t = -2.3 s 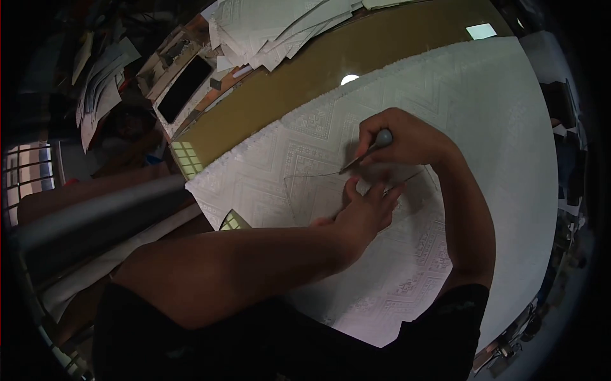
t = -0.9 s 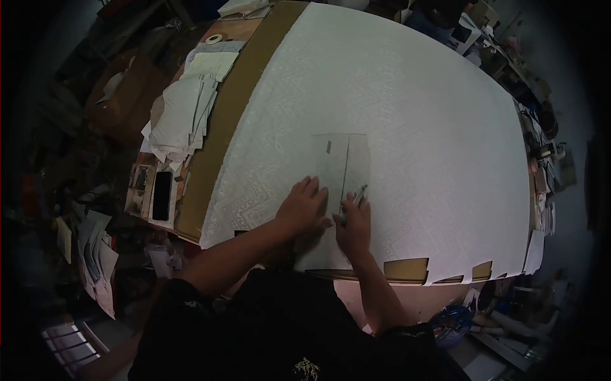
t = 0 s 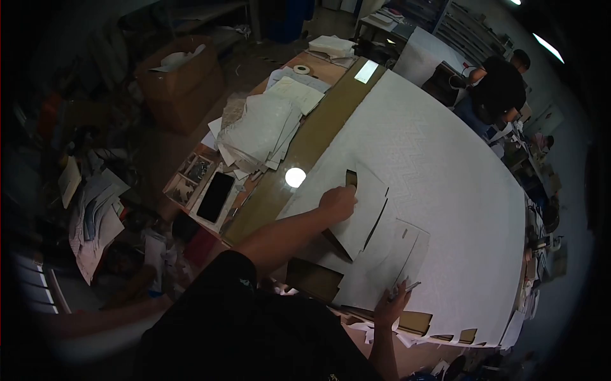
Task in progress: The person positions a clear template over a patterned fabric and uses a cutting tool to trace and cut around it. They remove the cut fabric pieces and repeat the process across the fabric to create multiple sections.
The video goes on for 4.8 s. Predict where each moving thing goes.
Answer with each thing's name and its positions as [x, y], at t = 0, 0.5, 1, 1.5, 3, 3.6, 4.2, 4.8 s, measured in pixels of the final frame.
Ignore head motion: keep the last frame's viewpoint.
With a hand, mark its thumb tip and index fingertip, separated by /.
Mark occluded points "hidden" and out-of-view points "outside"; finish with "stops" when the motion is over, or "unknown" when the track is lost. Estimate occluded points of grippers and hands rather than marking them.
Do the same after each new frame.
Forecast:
grey-handled craft knife: [405, 291] [394, 288] [361, 265] [359, 262] [413, 308] [411, 292] [407, 294] [412, 298]
cut white patterned fabric piece: [355, 210] [345, 213] [341, 213] [342, 213] [265, 125] stops
left hand: [356, 201]/[347, 199] [341, 199]/[332, 196] [338, 205]/[329, 198] [336, 206]/[327, 200] [363, 247]/[373, 229] [383, 261]/[393, 242] [383, 259]/[393, 236] [382, 257]/[393, 236]
right hand: [388, 293]/[400, 283] [380, 287]/[390, 279] [362, 261]/[361, 259] [358, 258]/[360, 256] [398, 306]/[405, 302] [387, 301]/[405, 289] [385, 299]/[399, 290] [401, 304]/[407, 294]

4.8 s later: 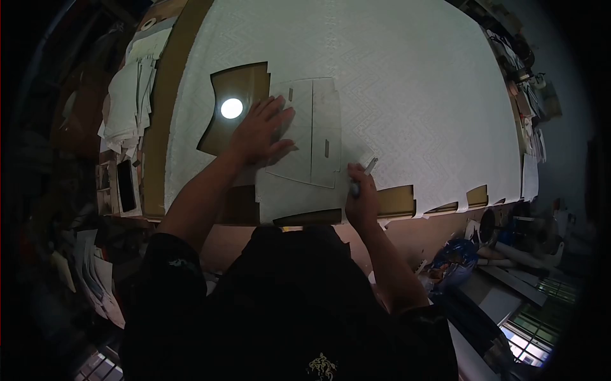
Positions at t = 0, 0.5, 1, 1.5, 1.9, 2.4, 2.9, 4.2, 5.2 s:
clear plastic template: [305, 131] [306, 129] [306, 129] [306, 128] [308, 127] [313, 128] stops
right hand: [354, 188]/[351, 173] [337, 188]/[344, 170] [328, 190]/[340, 170] [328, 189]/[341, 169] [329, 188]/[342, 169] [335, 189]/[346, 169] stops

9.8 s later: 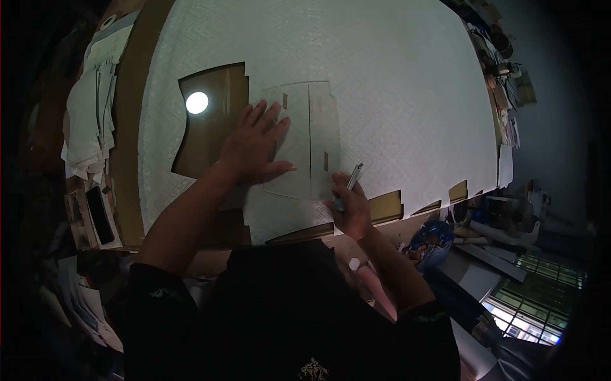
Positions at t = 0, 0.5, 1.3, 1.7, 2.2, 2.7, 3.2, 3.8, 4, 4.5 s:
grey-handled craft knife: [350, 184] [350, 183] [347, 182] [363, 197] [358, 209] [354, 206] [338, 208] [351, 227] [350, 224] [350, 214]
left hand: [289, 168]/[286, 122] [301, 154]/[289, 125] [299, 183]/[312, 119] [300, 186]/[311, 120] [301, 191]/[312, 120] [297, 186]/[312, 117] [297, 186]/[309, 118] [300, 187]/[312, 120] [299, 185]/[310, 117] [298, 182]/[310, 114]
right hand: [328, 202]/[336, 188] [328, 204]/[336, 188] [328, 203]/[335, 189] [345, 215]/[351, 206] [354, 214]/[354, 204] [351, 212]/[351, 203] [332, 211]/[332, 205] [342, 230]/[344, 222] [343, 225]/[347, 219] [345, 212]/[350, 208]

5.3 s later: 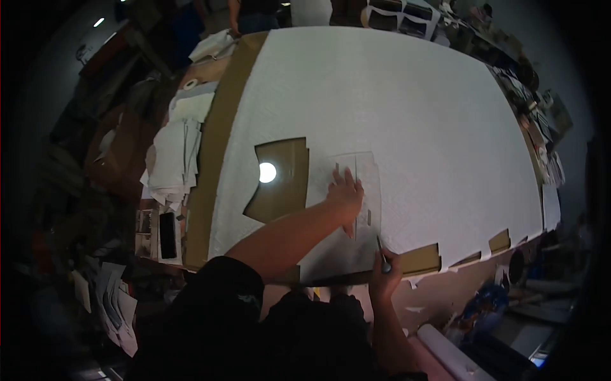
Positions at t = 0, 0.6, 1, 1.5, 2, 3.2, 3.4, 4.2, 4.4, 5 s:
grey-handled craft knife: [383, 254] [404, 241] [399, 235] [397, 236] [403, 241] [389, 178] [388, 176] [392, 160] [393, 163] [383, 162]
right hand: [378, 254]/[383, 251] [400, 244]/[403, 238] [397, 239]/[397, 234] [394, 241]/[392, 235] [396, 241]/[398, 237] [383, 178]/[389, 176] [382, 175]/[388, 173] [390, 164]/[390, 162] [391, 167]/[391, 164] [378, 160]/[383, 159]

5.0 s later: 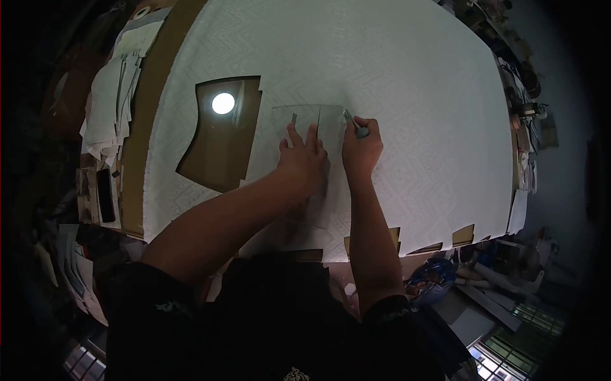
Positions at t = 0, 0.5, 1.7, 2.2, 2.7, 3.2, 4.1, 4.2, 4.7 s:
grey-handled craft knife: [356, 125] [356, 118] [290, 95] [266, 87] [269, 133] [253, 198] [362, 205] [344, 209] [397, 197]
clear plastic template: [307, 164] [307, 164] [307, 164] [307, 164] [307, 164] [307, 164] [311, 168] [309, 169] [370, 157]
left hand: [302, 193]/[317, 137] [298, 205]/[315, 142] [320, 167]/[311, 157] [320, 173]/[318, 160] [309, 195]/[319, 160] [322, 180]/[319, 161] [291, 201]/[274, 174] [291, 197]/[275, 172] [311, 197]/[290, 168]
right hand: [350, 121]/[356, 120] [351, 116]/[356, 112] [290, 101]/[286, 95] [276, 91]/[266, 90] [281, 139]/[272, 139] [259, 201]/[251, 197] [346, 222]/[349, 209] [321, 230]/[328, 215] [371, 208]/[387, 197]

